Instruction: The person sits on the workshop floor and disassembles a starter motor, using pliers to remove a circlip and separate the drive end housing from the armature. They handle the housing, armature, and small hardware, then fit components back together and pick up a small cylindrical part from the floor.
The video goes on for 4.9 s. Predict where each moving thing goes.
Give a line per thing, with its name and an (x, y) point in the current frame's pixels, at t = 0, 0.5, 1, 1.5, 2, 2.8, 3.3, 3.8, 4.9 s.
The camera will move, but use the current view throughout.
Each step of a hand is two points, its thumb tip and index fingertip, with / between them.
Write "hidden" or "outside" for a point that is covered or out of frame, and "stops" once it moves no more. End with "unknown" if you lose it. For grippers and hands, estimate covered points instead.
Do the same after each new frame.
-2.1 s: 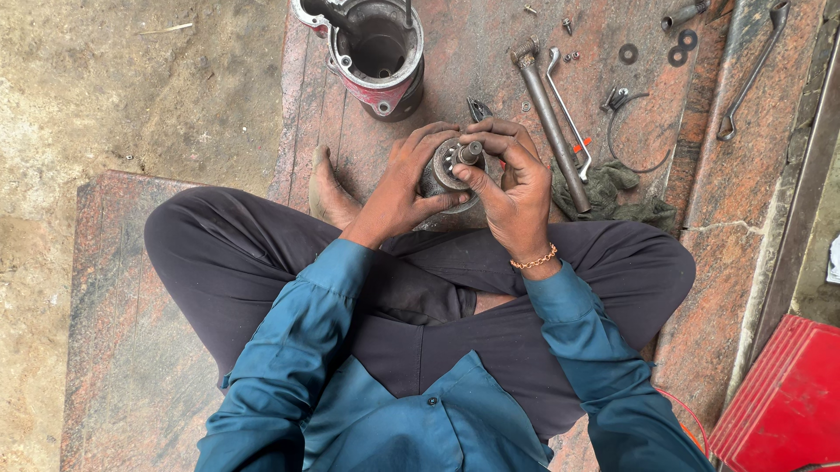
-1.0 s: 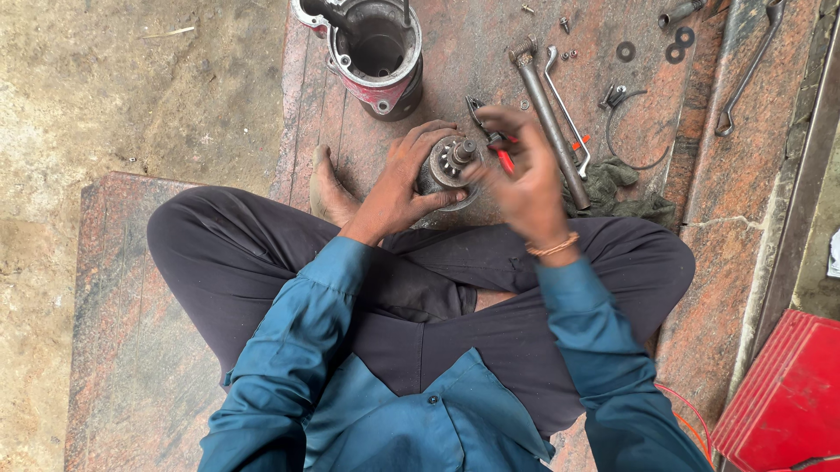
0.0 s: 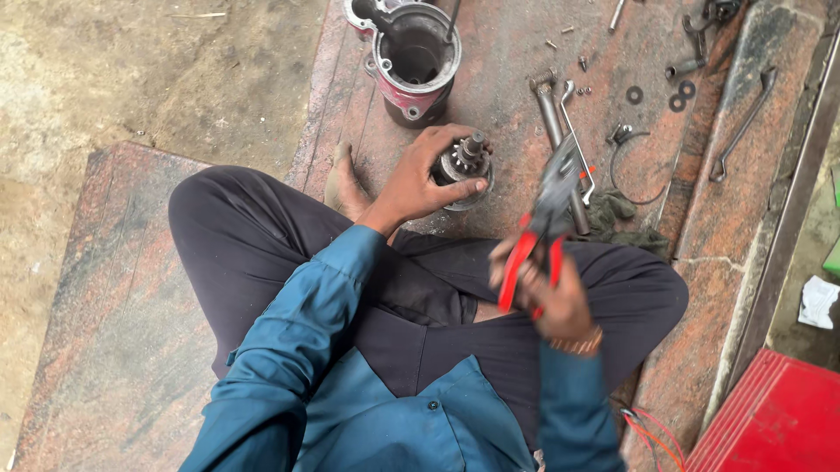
starter armature with pinion gear: (463, 168) (459, 180) (457, 185) (457, 185) (457, 185) (456, 184) (454, 182) (454, 182) (443, 168)
red-handled pliers: (546, 226) (470, 241) (478, 228) (477, 231) (480, 230) (476, 233) (477, 231) (471, 230) (555, 214)
left hand: (481, 188)/(472, 134) (479, 205)/(483, 149) (464, 211)/(487, 156) (463, 211)/(485, 156) (462, 211)/(484, 157) (463, 212)/(488, 154) (463, 229)/(456, 250) (489, 265)/(504, 239) (460, 190)/(458, 138)
right hand: (524, 264)/(503, 241) (496, 318)/(476, 292) (524, 306)/(496, 277) (525, 316)/(502, 287) (532, 306)/(504, 276) (532, 308)/(492, 265) (531, 306)/(483, 264) (523, 309)/(489, 257) (571, 284)/(546, 222)

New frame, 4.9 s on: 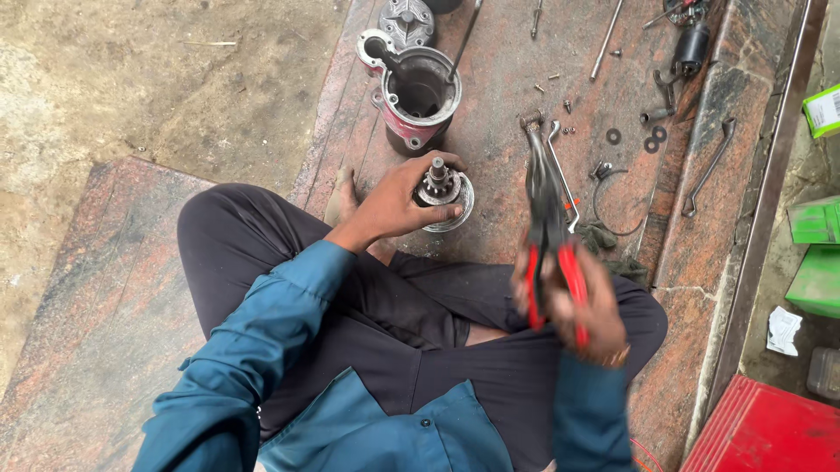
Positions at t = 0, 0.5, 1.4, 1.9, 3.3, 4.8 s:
starter armature with pinion gear: (444, 194) (437, 205) (446, 211) (453, 227) (509, 211) (468, 166)
red-handled pliers: (549, 239) (494, 197) (491, 191) (491, 191) (491, 191) (496, 202)
left hand: (458, 215)/(457, 167) (461, 211)/(463, 182) (472, 241)/(462, 176) (483, 255)/(479, 186) (458, 240)/(446, 233) (465, 208)/(450, 221)
right hand: (562, 304)/(538, 247) (499, 232)/(509, 205) (499, 195)/(486, 194) (477, 202)/(448, 207) (547, 185)/(571, 186) (485, 214)/(502, 181)

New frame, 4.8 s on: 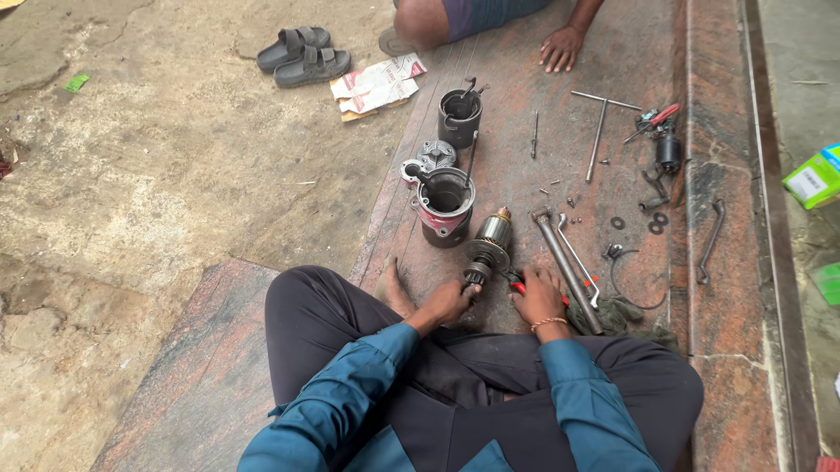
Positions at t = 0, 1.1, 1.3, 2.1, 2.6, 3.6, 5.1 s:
starter armature with pinion gear: (488, 249) (499, 254) (501, 260) (501, 259) (500, 259) (507, 251) (513, 252)
red-handled pliers: (517, 279) (548, 278) stops
red and silver drive end housing: (445, 203) (445, 202) (444, 201) (445, 200) (445, 204) (465, 229) (469, 237)
left hand: (489, 283)/(478, 297) (431, 203)/(415, 185) (434, 213)/(420, 151) (418, 219)/(400, 180) (440, 225)/(431, 175) (462, 239)/(453, 212) (451, 254)/(458, 214)
right hand: (510, 292)/(521, 262) (482, 292)/(533, 254) (488, 297)/(535, 257) (498, 295)/(519, 288) (488, 295)/(513, 308) (497, 287)/(512, 298) (592, 193)/(598, 191)

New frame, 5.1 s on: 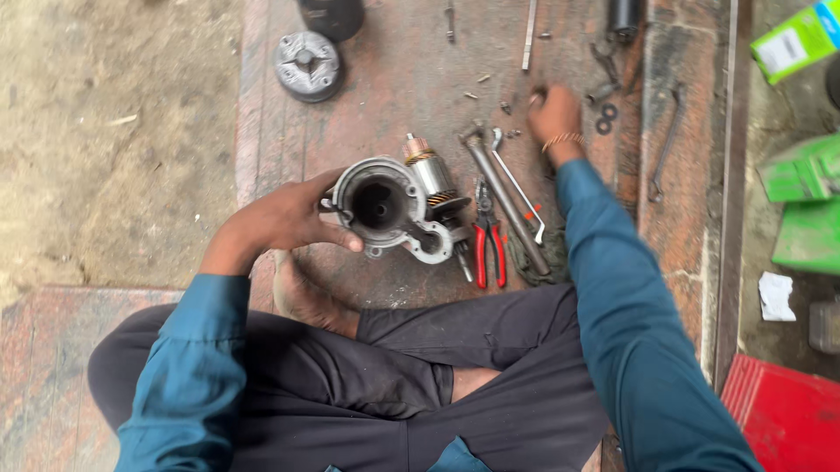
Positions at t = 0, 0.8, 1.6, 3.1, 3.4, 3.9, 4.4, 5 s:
T-handle socket wrench: (530, 29) outside (550, 187) (606, 356) (615, 348) (600, 343) (597, 338) (591, 335)
long thin through bolt: (450, 17) (450, 17) hidden (390, 268) stops
left hand: (360, 249)/(358, 173) (355, 254)/(365, 173) (363, 289)/(343, 261) (342, 278)/(358, 273) stops
right hand: (531, 88)/(537, 84) (434, 12)/(470, 0) (527, 260)/(532, 258) (803, 372)/(725, 357) (818, 373)/(770, 376) (788, 351)/(738, 363) (782, 346)/(736, 357) (769, 338)/(725, 352)

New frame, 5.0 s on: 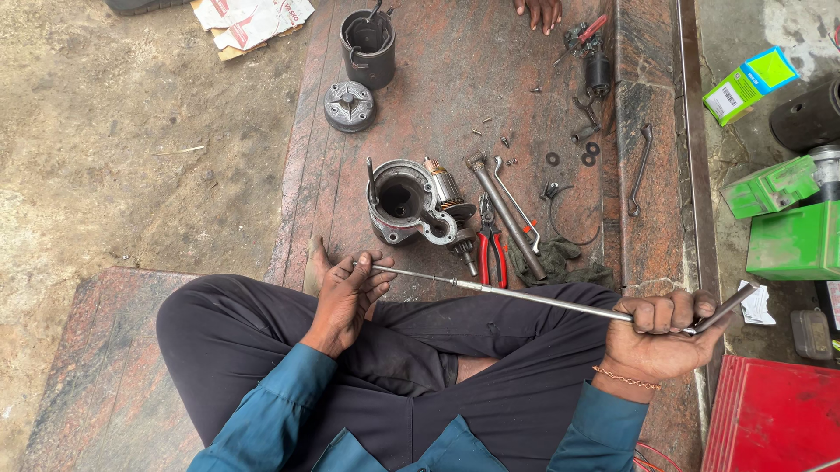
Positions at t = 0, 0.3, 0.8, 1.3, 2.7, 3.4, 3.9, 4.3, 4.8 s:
red-handled pliers: (490, 233) (490, 233) (490, 233) (490, 233) (490, 233) (490, 233) (511, 231) (449, 325) (442, 315)
T-handle socket wrench: (577, 307) (576, 304) (587, 316) (577, 312) (564, 177) (567, 191) stops
long thin through bolt: (404, 273) (407, 271) (427, 301) (433, 316) (432, 293) (429, 291) (410, 280) stops
left hand: (364, 256)/(379, 256) (366, 258)/(380, 254) (409, 294)/(412, 306) (430, 325)/(432, 323) (436, 304)/(443, 279) (430, 302)/(416, 296) (414, 290)/(406, 281) (409, 287)/(404, 271) (403, 293)/(405, 272)
right hand: (735, 314)/(697, 323) (729, 312)/(696, 316) (740, 303)/(710, 313) (728, 288)/(698, 300) (577, 228)/(561, 209) (492, 250)/(508, 227) (513, 229)/(508, 226) (437, 348)/(433, 357) (432, 345)/(444, 342)

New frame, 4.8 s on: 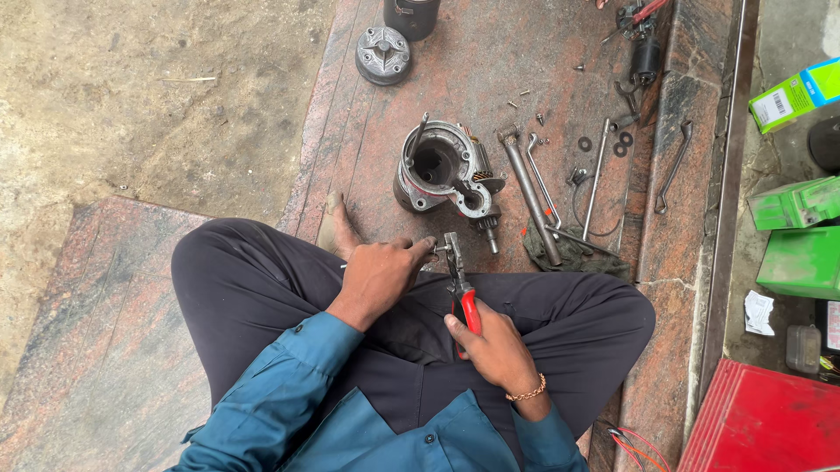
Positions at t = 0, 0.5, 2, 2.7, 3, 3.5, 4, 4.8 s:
red-handled pliers: (461, 288) (463, 288) (481, 300) (528, 275) (473, 312) (434, 340) (443, 328) (457, 312)
long thin through bolt: (430, 250) (430, 250) (443, 280) (462, 247) (487, 265) (430, 249) (398, 239) (407, 250)
left hand: (424, 262)/(428, 241) (429, 259)/(420, 252) (443, 293)/(441, 295) (424, 265)/(426, 233) (449, 276)/(478, 257) (430, 245)/(437, 270) (385, 236)/(380, 217) (402, 251)/(417, 248)
right hand: (448, 318)/(458, 316) (447, 317)/(463, 305) (488, 314)/(487, 279) (498, 306)/(500, 281) (488, 362)/(452, 349) (430, 389)/(408, 374) (416, 364)/(420, 359) (453, 345)/(427, 326)

